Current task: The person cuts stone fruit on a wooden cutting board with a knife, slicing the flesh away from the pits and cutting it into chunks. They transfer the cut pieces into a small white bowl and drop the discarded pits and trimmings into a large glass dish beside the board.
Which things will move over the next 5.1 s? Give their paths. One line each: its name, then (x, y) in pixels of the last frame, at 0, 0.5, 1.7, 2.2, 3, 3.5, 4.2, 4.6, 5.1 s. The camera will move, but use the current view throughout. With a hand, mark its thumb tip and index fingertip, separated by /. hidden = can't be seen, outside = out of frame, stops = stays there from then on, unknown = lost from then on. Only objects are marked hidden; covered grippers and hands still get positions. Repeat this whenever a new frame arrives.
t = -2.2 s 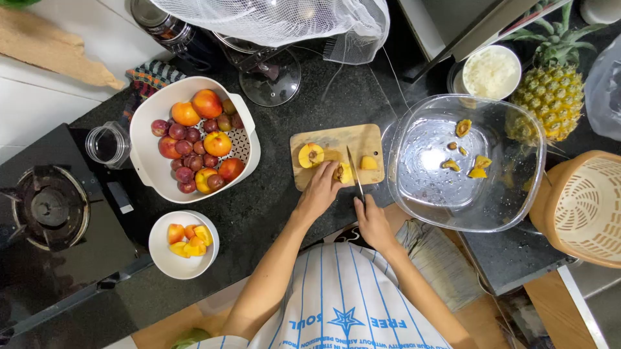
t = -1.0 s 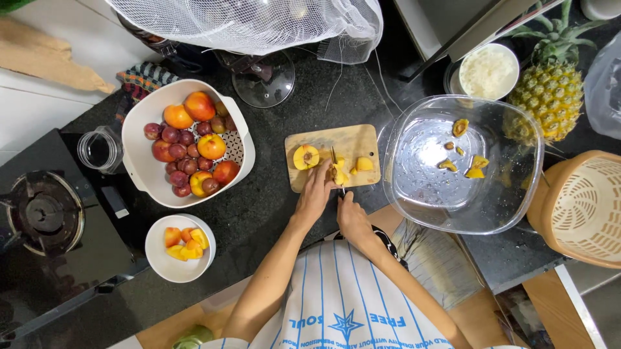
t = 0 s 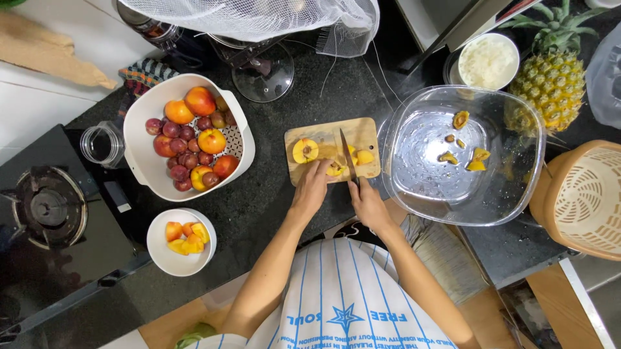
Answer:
black-handled kitchen knife: (350, 163) (354, 166) (361, 171) (354, 178) (344, 181) (342, 180) (340, 176) (344, 177) (348, 172)
right hand: (351, 183)/(355, 184) (362, 177)/(353, 191) (361, 195)/(354, 206) (353, 202)/(355, 209) (344, 207)/(351, 210) (344, 210)/(352, 212) (340, 202)/(347, 204) (341, 201)/(350, 204) (348, 195)/(349, 204)

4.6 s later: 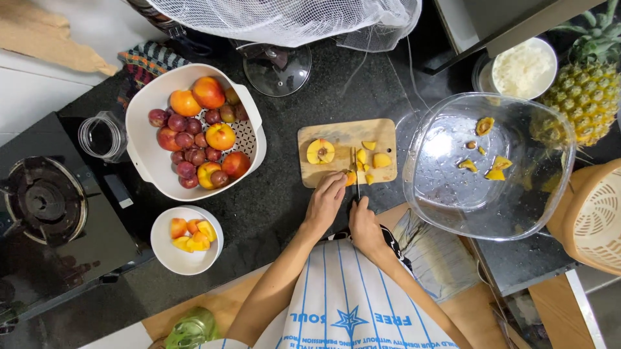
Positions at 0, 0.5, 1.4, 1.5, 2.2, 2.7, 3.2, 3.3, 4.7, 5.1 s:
black-handled kitchen knife: (357, 180) (363, 177) (383, 180) (384, 180) (387, 173) (390, 168) (366, 160) (364, 161) (478, 187) (521, 189)
small yellow peach chunk: hidden hidden hidden hidden (332, 162) (339, 161) (341, 158) (342, 156) (474, 168) (479, 166)
left hand: (343, 187)/(344, 175) (338, 183)/(341, 171) (354, 167)/(352, 151) (352, 168)/(350, 150) (324, 165)/(337, 157) (332, 164)/(341, 156) (339, 159)/(341, 156) (340, 158)/(341, 156) (472, 167)/(471, 165) (475, 160)/(481, 163)
right hand: (352, 205)/(361, 208) (361, 201)/(362, 209) (377, 208)/(375, 217) (377, 208)/(375, 217) (379, 203)/(376, 212) (376, 193)/(372, 198) (366, 188)/(362, 185) (363, 192)/(363, 189) (467, 205)/(483, 195) (505, 215)/(504, 209)

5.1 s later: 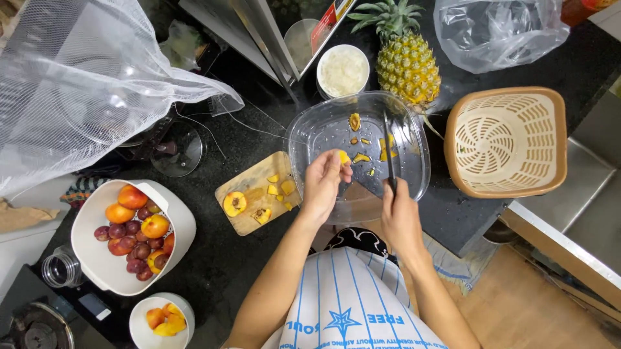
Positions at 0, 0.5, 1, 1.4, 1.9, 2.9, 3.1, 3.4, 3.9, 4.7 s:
black-handled kitchen knife: (390, 160) (318, 176) (161, 291) (154, 320) (164, 287) (294, 206) (297, 207) (300, 209) (300, 211) (289, 215)
peach section with pit remnant: (262, 215) (262, 215) (262, 215) (262, 215) (262, 215) (275, 208) (277, 206) (276, 206) (280, 205) (283, 206)
small yellow peach chunk: (343, 157) (263, 196) hidden hidden hidden hidden hidden hidden hidden hidden
left hand: (336, 155)/(346, 154) (253, 197)/(263, 196) (155, 309)/(156, 306) (147, 346)/(131, 334) (151, 324)/(139, 315) (283, 215)/(270, 199) (279, 216)/(273, 196) (279, 217)/(270, 202) (281, 210)/(272, 201) (277, 210)/(276, 203)
right hand: (387, 186)/(389, 181) (324, 202)/(328, 190) (183, 297)/(187, 281) (173, 323)/(175, 308) (183, 298)/(191, 283) (302, 230)/(309, 225) (305, 230)/(311, 227) (308, 232)/(313, 230) (310, 231)/(316, 228) (299, 236)/(307, 235)

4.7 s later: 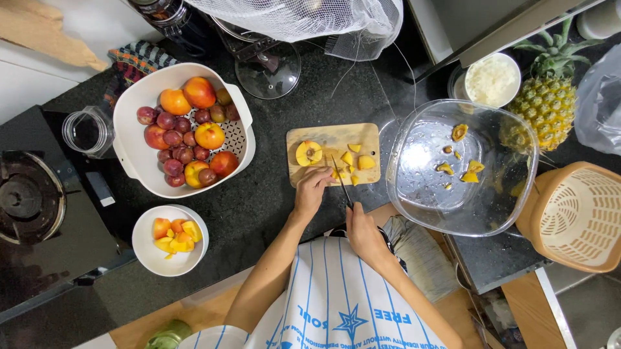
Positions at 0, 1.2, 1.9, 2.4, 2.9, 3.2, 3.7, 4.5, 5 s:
black-handled kitchen knife: (343, 187) (338, 172) (133, 240) (185, 205) (450, 172) (514, 160) (421, 165) (455, 182) (487, 199)
peach section with pit remnant: (335, 174) (306, 173) (105, 265) hidden hidden hidden hidden hidden hidden
yellow peach wedge: hidden hidden (342, 162) (342, 162) (342, 162) (342, 162) (359, 168) (396, 182) (412, 196)
left hand: (327, 176)/(330, 168) (299, 173)/(307, 166) (110, 269)/(117, 251) (150, 246)/(139, 238) (398, 200)/(401, 188) (454, 213)/(455, 201) (342, 177)/(345, 162) (399, 185)/(401, 162) (414, 196)/(418, 179)
right hand: (347, 211)/(353, 213) (339, 200)/(337, 209) (145, 276)/(159, 262) (185, 238)/(192, 237) (416, 185)/(421, 186) (479, 182)/(502, 181) (410, 197)/(411, 193) (425, 209)/(422, 206) (450, 216)/(443, 211)

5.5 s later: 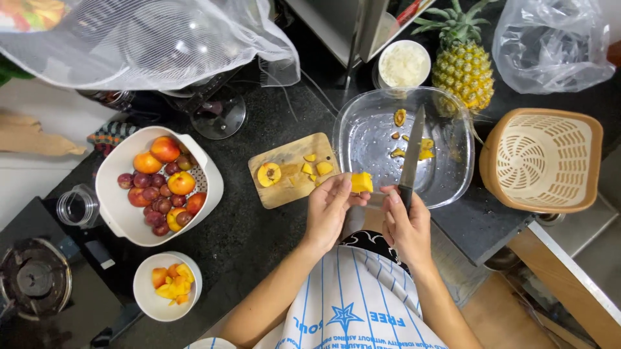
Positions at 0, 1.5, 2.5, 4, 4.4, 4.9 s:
black-handled kitchen knife: (410, 163) (408, 145) (423, 150) (370, 160) (357, 196) (358, 201)
yellow peach wedge: (361, 182) hidden hidden (430, 167) stops
handful of peach chunks: (316, 167) (316, 167) (316, 167) (316, 167) (330, 163) (331, 160)
right hand: (395, 195)/(382, 191) (396, 187)/(376, 185) (410, 181)/(392, 183) (366, 190)/(359, 193) (351, 218)/(352, 221) (356, 227)/(353, 228)

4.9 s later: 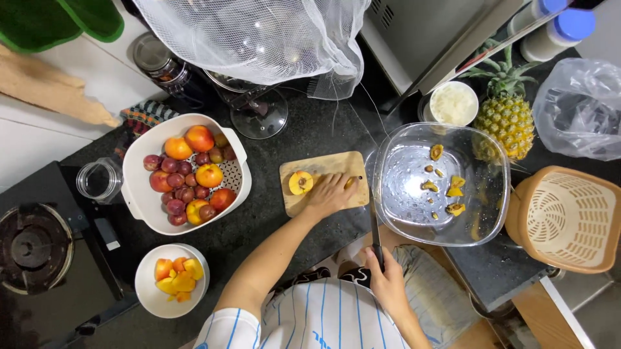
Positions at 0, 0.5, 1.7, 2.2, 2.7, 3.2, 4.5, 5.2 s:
black-handled kitchen knife: (375, 229) (365, 228) (278, 200) (330, 172) (323, 169) (198, 220) (333, 185) (333, 178)
peach half with pit: (301, 182) (301, 182) (301, 182) (301, 182) (301, 182) (301, 182) hidden (282, 179)
handful of peach chunks: (349, 182) (333, 166) hidden hidden hidden hidden hidden hidden
small peach slice: hidden hidden (306, 187) (322, 185) (319, 189) (195, 257) hidden hidden
left hand: (352, 192)/(356, 178) (341, 175)/(339, 163) (235, 248)/(232, 238) (317, 201)/(315, 191) (304, 204)/(301, 199) (212, 262)/(206, 257) (301, 195)/(295, 173) (307, 194)/(305, 193)
right hand: (368, 254)/(364, 255) (359, 251)/(354, 253) (271, 228)/(274, 233) (320, 191)/(334, 177) (316, 195)/(325, 185) (204, 259)/(211, 244) (328, 206)/(330, 205) (323, 200)/(325, 201)

